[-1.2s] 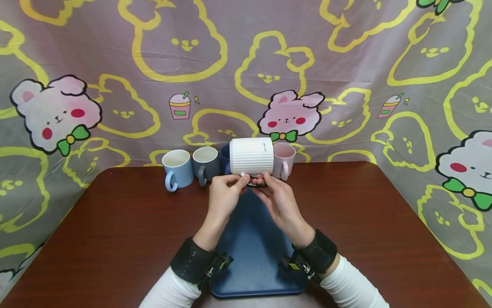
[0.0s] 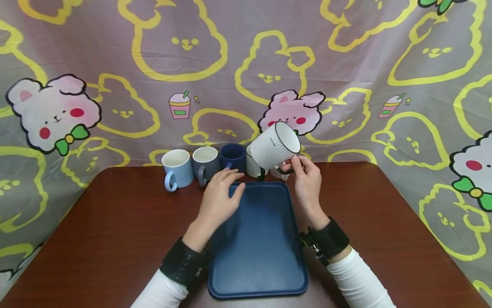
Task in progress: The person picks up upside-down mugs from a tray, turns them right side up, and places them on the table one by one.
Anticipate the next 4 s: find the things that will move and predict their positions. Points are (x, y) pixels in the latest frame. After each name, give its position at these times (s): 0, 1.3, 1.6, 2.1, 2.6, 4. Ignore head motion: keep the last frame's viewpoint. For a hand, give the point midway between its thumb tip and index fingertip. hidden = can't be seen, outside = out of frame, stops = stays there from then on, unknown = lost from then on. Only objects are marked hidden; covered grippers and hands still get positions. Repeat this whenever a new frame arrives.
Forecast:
white ribbed mug with black rim: (274, 146) (308, 145) (314, 147) (315, 151) (312, 156) (307, 159)
left hand: (234, 178) (216, 200) (212, 201) (204, 202) (196, 206) (183, 211)
right hand: (278, 158) (303, 155) (308, 156) (309, 159) (305, 161) (298, 162)

